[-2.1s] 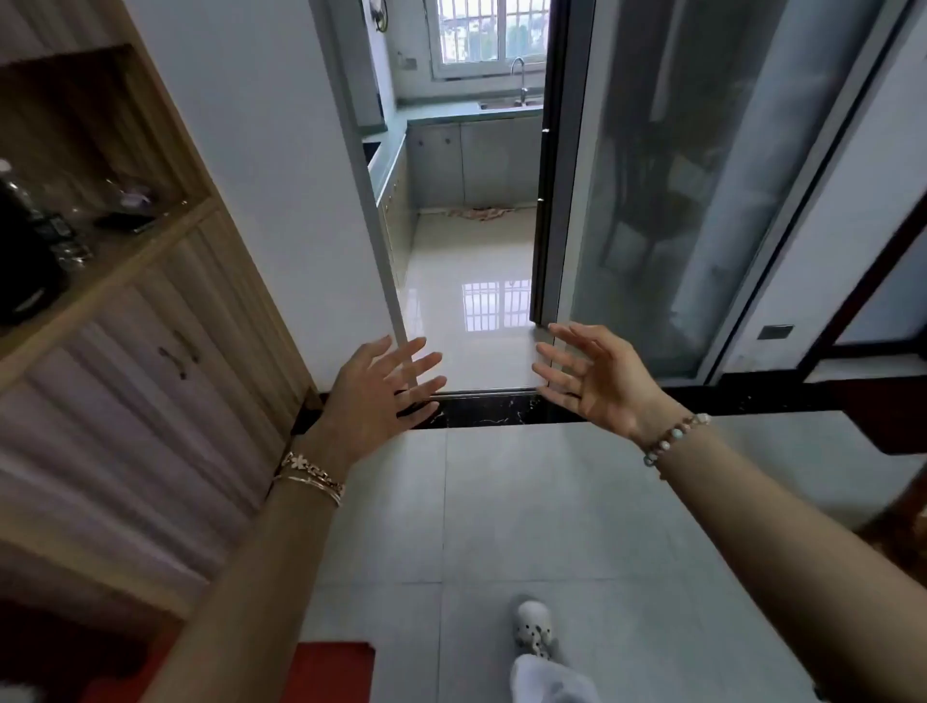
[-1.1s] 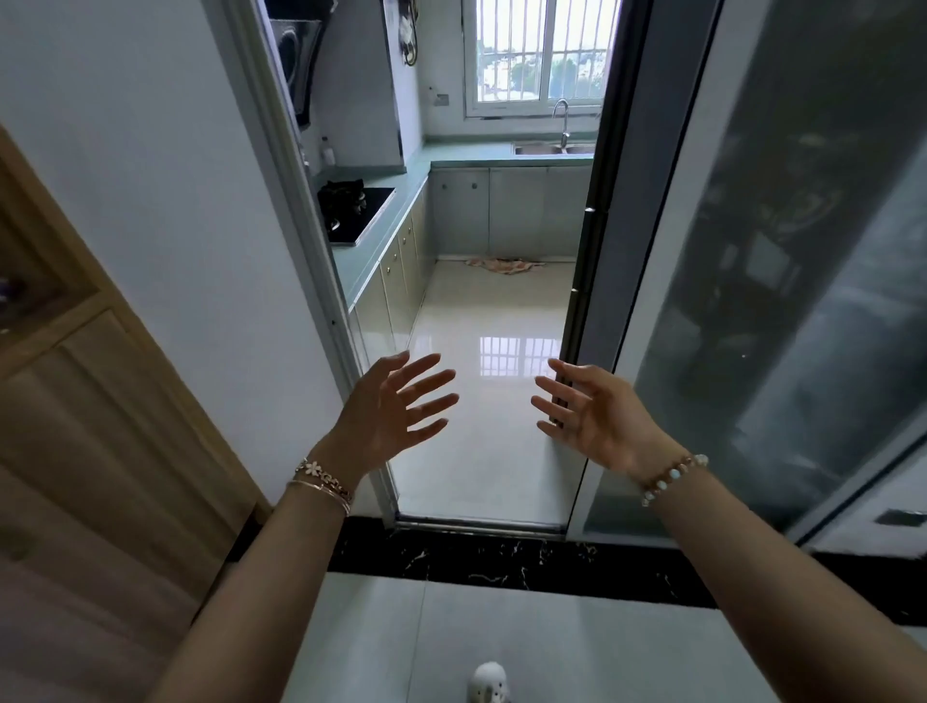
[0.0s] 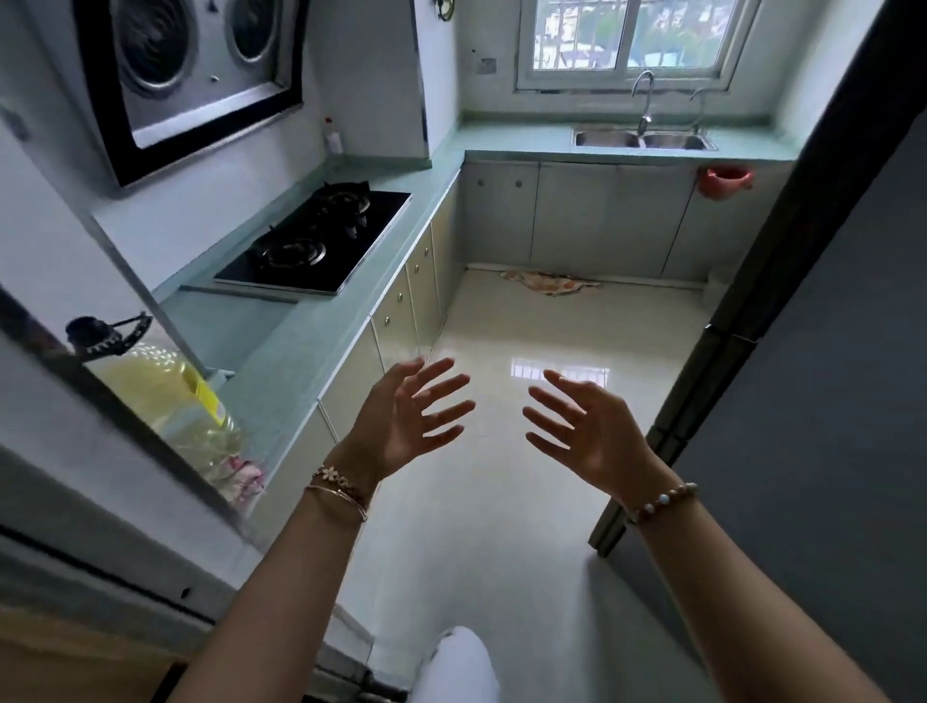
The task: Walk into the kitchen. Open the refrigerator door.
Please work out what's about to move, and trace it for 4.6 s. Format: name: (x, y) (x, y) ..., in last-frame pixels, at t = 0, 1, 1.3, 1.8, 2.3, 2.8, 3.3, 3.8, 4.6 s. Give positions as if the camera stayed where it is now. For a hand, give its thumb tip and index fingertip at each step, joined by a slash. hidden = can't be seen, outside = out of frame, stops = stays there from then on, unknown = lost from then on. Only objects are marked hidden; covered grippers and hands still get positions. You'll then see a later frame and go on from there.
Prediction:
gray upper refrigerator door: (829, 162) (829, 162) (829, 162) (829, 162) (829, 162) (829, 162) (829, 162) (829, 162) outside
left hand: (431, 361)/(457, 361) (463, 174)/(477, 180) (491, 145)/(503, 153) (548, 125)/(558, 134) (631, 113)/(642, 124) (746, 111)/(756, 121) (873, 117)/(882, 131) outside outside
right hand: (558, 382)/(540, 372) (531, 181)/(525, 181) (547, 148)/(542, 150) (593, 133)/(591, 135) (662, 125)/(664, 126) (773, 130)/(774, 126) (887, 132)/(893, 132) outside outside

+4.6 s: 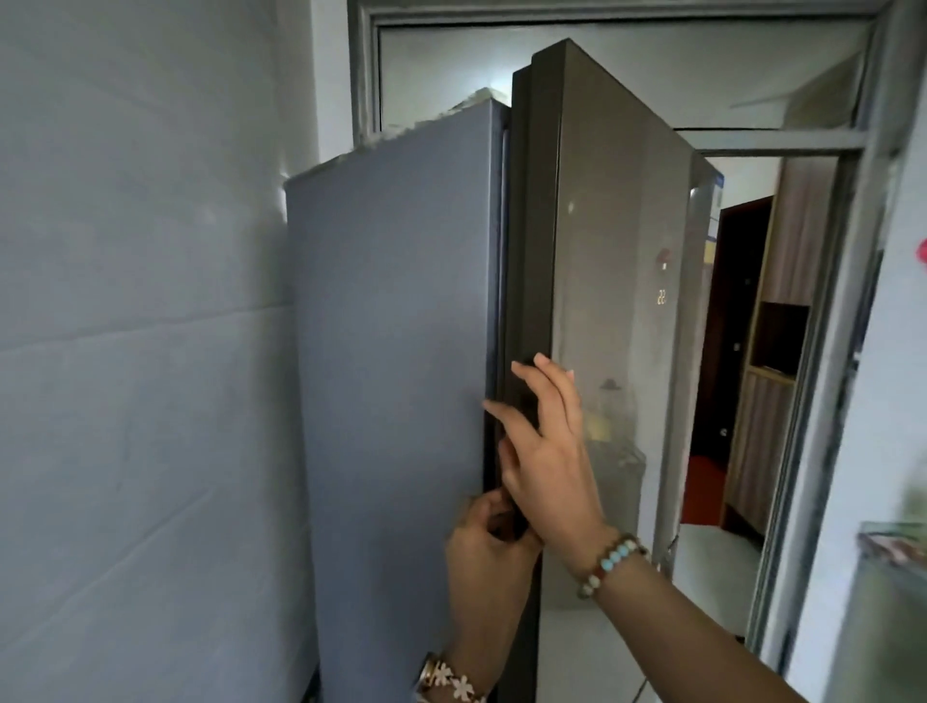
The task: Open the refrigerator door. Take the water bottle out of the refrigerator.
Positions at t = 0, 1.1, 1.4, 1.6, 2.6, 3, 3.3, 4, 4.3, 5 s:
gray upper refrigerator door: (620, 391) outside outside outside (864, 374) (899, 366) stops
clear water bottle with red cap: hidden (626, 259) (626, 259) (626, 259) (626, 259) (626, 259) (626, 259) (626, 259) (626, 259) (906, 270)
left hand: (548, 527)/(538, 507) outside outside outside outside outside outside (741, 338)/(738, 350) (819, 230)/(823, 246) (837, 239)/(829, 249)
right hand: (519, 440)/(501, 407) outside outside outside outside outside outside (921, 312)/(861, 319) outside outside

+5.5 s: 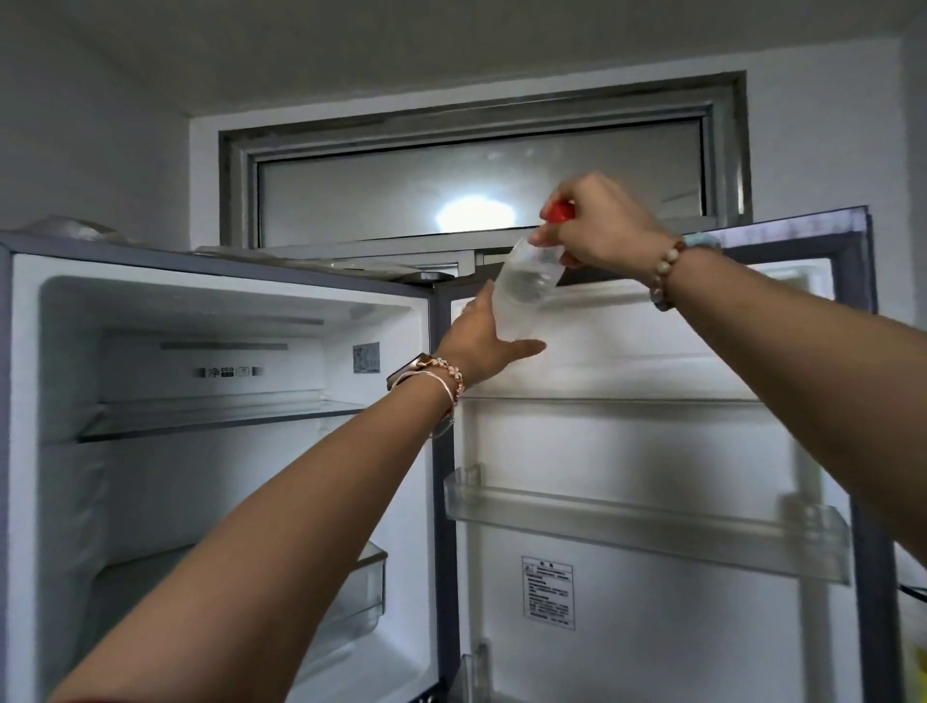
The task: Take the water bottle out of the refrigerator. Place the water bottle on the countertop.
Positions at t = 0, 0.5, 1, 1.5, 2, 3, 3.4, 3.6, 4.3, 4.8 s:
clear water bottle with red cap: (527, 278) (429, 344) (194, 549) hidden hidden hidden hidden hidden hidden hidden
left hand: (541, 342)/(501, 293) (440, 385)/(423, 370) (187, 633)/(188, 600) unknown
right hand: (530, 239)/(544, 225) (392, 284)/(395, 294) (124, 551)/(158, 499) unknown

